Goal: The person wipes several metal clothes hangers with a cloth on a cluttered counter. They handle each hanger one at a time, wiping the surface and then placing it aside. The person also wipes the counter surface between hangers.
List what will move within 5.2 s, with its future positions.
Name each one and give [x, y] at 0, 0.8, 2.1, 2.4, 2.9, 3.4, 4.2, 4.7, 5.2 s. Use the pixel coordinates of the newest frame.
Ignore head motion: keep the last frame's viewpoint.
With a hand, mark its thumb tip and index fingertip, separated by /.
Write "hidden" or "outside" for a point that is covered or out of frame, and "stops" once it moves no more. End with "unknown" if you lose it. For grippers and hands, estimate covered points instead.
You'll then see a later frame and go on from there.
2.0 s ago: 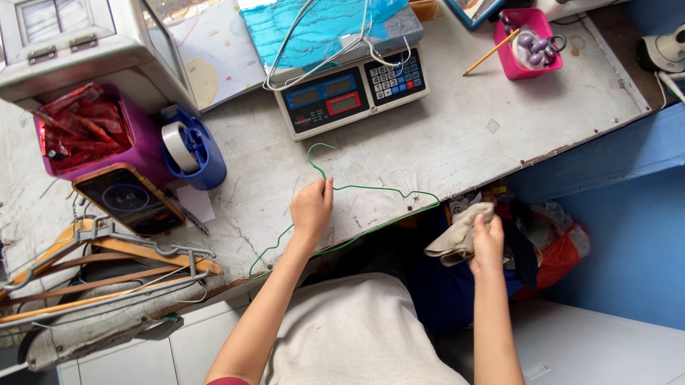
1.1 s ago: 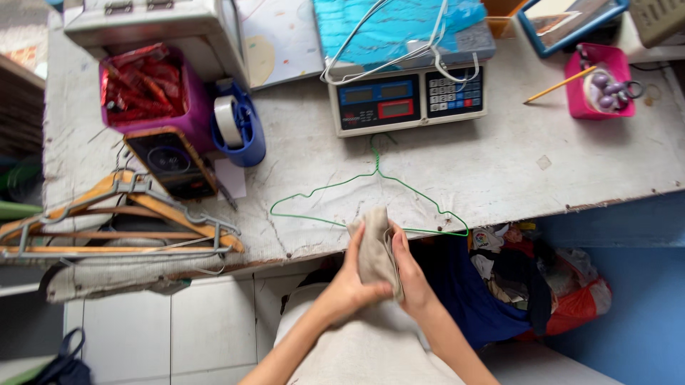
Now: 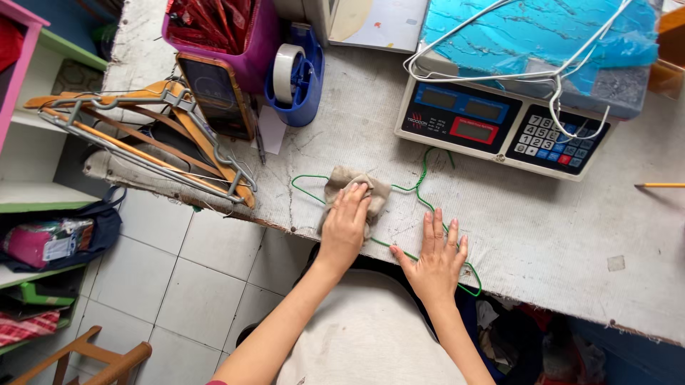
green wire hanger: [398, 214] [403, 216] [406, 222] [404, 221] [403, 219] [403, 226] [392, 227] [397, 234] [393, 256]
beige cloth: [354, 200] [320, 182] [333, 195] [317, 202] [368, 238] [336, 233] [430, 242] [316, 261] [353, 362]
left hand: [361, 213]/[366, 194] [337, 190]/[327, 166] [330, 193]/[332, 175] [330, 207]/[332, 191] [393, 249]/[386, 235] [327, 223]/[334, 211] [438, 230]/[437, 214] [307, 236]/[294, 219] [337, 347]/[352, 312]
right hand: [391, 251]/[429, 215] [393, 253]/[426, 219] [396, 254]/[428, 223] [395, 254]/[427, 222] [398, 254]/[426, 222] [399, 265]/[432, 230] [402, 270]/[436, 235] [399, 285]/[426, 244] [387, 292]/[431, 243]

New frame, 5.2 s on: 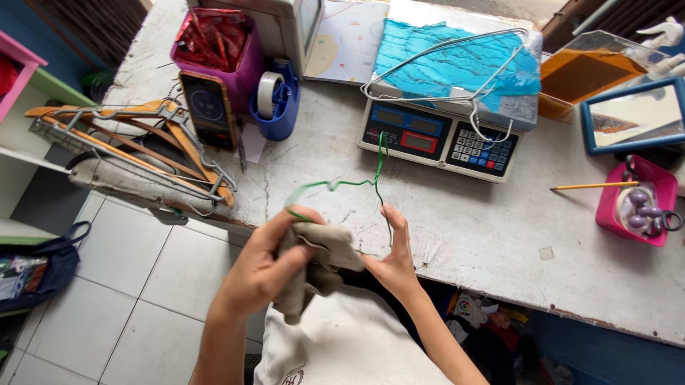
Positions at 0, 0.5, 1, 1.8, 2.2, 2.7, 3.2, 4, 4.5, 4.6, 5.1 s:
green wire hanger: [351, 209] [390, 213] [373, 211] [361, 196] stops
beige cloth: [316, 265] [384, 304] [388, 299] [310, 172] [317, 182] [378, 233] [273, 156] [386, 220] [393, 237] [392, 241] [391, 259]
left hand: [303, 251]/[315, 226] [405, 302]/[406, 283] [399, 292]/[403, 276] [330, 179]/[326, 153] [332, 191]/[336, 178] [393, 249]/[399, 236] [277, 166]/[279, 146] [408, 232]/[413, 211] [414, 259]/[426, 239] [417, 267]/[428, 250] [374, 201]/[379, 175]
right hand: [350, 258]/[383, 207] [359, 250]/[367, 216] [425, 279]/[420, 261] [388, 255]/[407, 230] [389, 253]/[407, 230] [399, 258]/[407, 231] [394, 262]/[409, 238] [401, 265]/[412, 242] [410, 259]/[436, 237] [414, 258]/[432, 233] [408, 273]/[402, 248]

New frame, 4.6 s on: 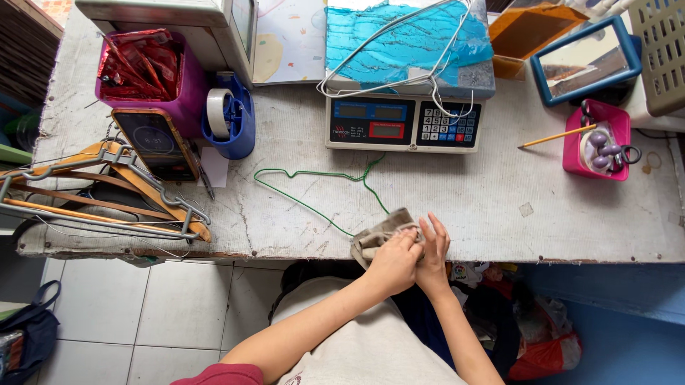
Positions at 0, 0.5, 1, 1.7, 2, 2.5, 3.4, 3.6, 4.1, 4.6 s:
green wire hanger: [345, 201] [347, 204] [353, 209] [363, 219] [362, 229] [360, 232] [354, 246] [351, 263] [219, 265] [0, 221]
beige cloth: [383, 238] [385, 256] [462, 261] [380, 225] [374, 230] [398, 216] [406, 186] [406, 186] [403, 186] [352, 182]
left hand: [413, 259]/[420, 240] [357, 202]/[356, 175] [357, 206]/[358, 180] [357, 220]/[362, 202] [346, 229]/[350, 212] [348, 227]/[356, 207] [361, 231]/[356, 215] [373, 248]/[354, 236] [266, 230]/[249, 242] [57, 184]/[54, 198]
right hand: [407, 250]/[421, 222] [404, 266]/[394, 243] [455, 283]/[474, 253] [389, 241]/[381, 211] [384, 244]/[369, 218] [410, 231]/[399, 202] [421, 209]/[410, 173] [419, 212]/[412, 176] [416, 212]/[408, 176] [352, 209]/[358, 172]

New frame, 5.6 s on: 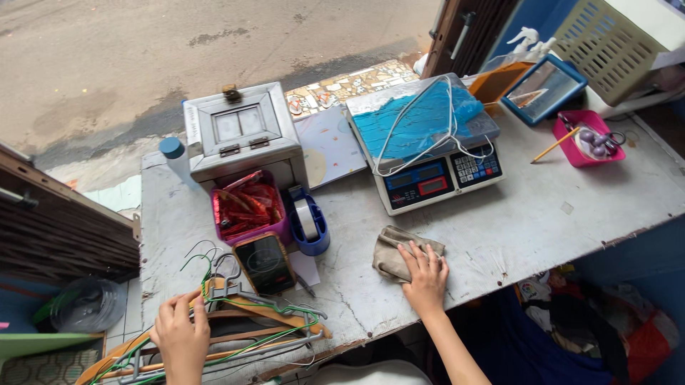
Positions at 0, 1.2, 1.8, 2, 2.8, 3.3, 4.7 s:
green wire hanger: [214, 326] hidden hidden hidden [223, 337] stops
beige cloth: [405, 255] [486, 221] [488, 222] [489, 221] [494, 216] [492, 223] [493, 247]
white wire hanger: [423, 130] [426, 125] [415, 131] [416, 127] [478, 191] [446, 309] [433, 281]
left hand: [201, 300]/[198, 292] [460, 146]/[461, 135] [441, 138]/[436, 137] [442, 121]/[434, 121] [462, 167]/[456, 190] [467, 314]/[472, 308] [429, 270]/[415, 257]
right hand: [409, 281]/[401, 245] [497, 245]/[482, 210] [501, 244]/[484, 210] [502, 244]/[484, 210] [506, 242]/[491, 209] [503, 249]/[490, 217] [501, 265]/[488, 254]

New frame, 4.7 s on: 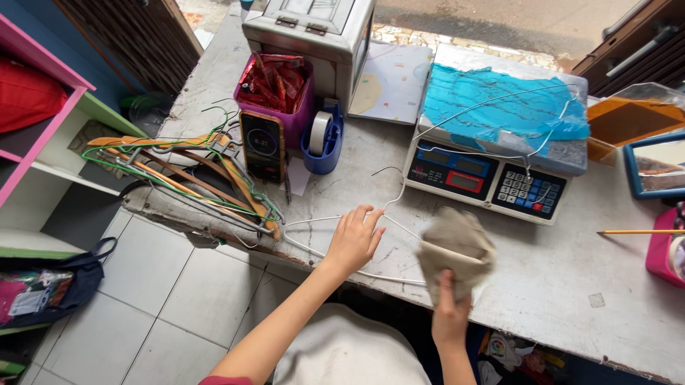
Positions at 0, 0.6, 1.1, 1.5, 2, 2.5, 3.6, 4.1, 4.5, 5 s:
beige cloth: [456, 255] [342, 258] [299, 264] [291, 260] [333, 221] [385, 230] [333, 226] [398, 272] [333, 213] [386, 254]
left hand: [382, 230]/[380, 212] [337, 267]/[337, 251] [296, 271]/[293, 260] [305, 277]/[296, 267] [341, 231]/[335, 203] [369, 250]/[375, 217] [340, 243]/[335, 215] [380, 290]/[383, 261] [338, 234]/[339, 208] [369, 279]/[375, 249]
right hand: [447, 271]/[448, 259] [360, 249]/[346, 252] [387, 237]/[382, 213] [390, 236]/[387, 212] [388, 239]/[386, 213] [391, 242]/[388, 215] [389, 236]/[388, 210] [390, 237]/[389, 209] [391, 236]/[389, 210] [397, 242]/[396, 209]

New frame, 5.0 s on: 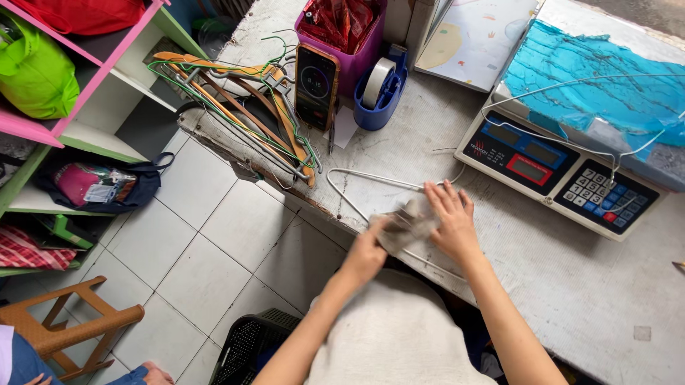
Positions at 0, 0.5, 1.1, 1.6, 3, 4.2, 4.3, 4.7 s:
beige cloth: [405, 227] [339, 163] [419, 218] [458, 275] [428, 261] [463, 235] [492, 232] [447, 220]
white wire hanger: [409, 218] [407, 218] [401, 222] [400, 218] [398, 212] [393, 248] [388, 256] [386, 253]
left hand: [381, 248]/[395, 219] [337, 189]/[339, 166] [415, 241]/[426, 214] [424, 283]/[445, 244] [369, 198]/[369, 170] [365, 224]/[369, 203] stops
right hand: [420, 217]/[428, 182] [439, 271]/[481, 246] [442, 281]/[473, 260] [477, 293]/[518, 275] [399, 260]/[397, 244] [435, 206]/[446, 200] [468, 202]/[480, 191] [417, 198]/[418, 182]

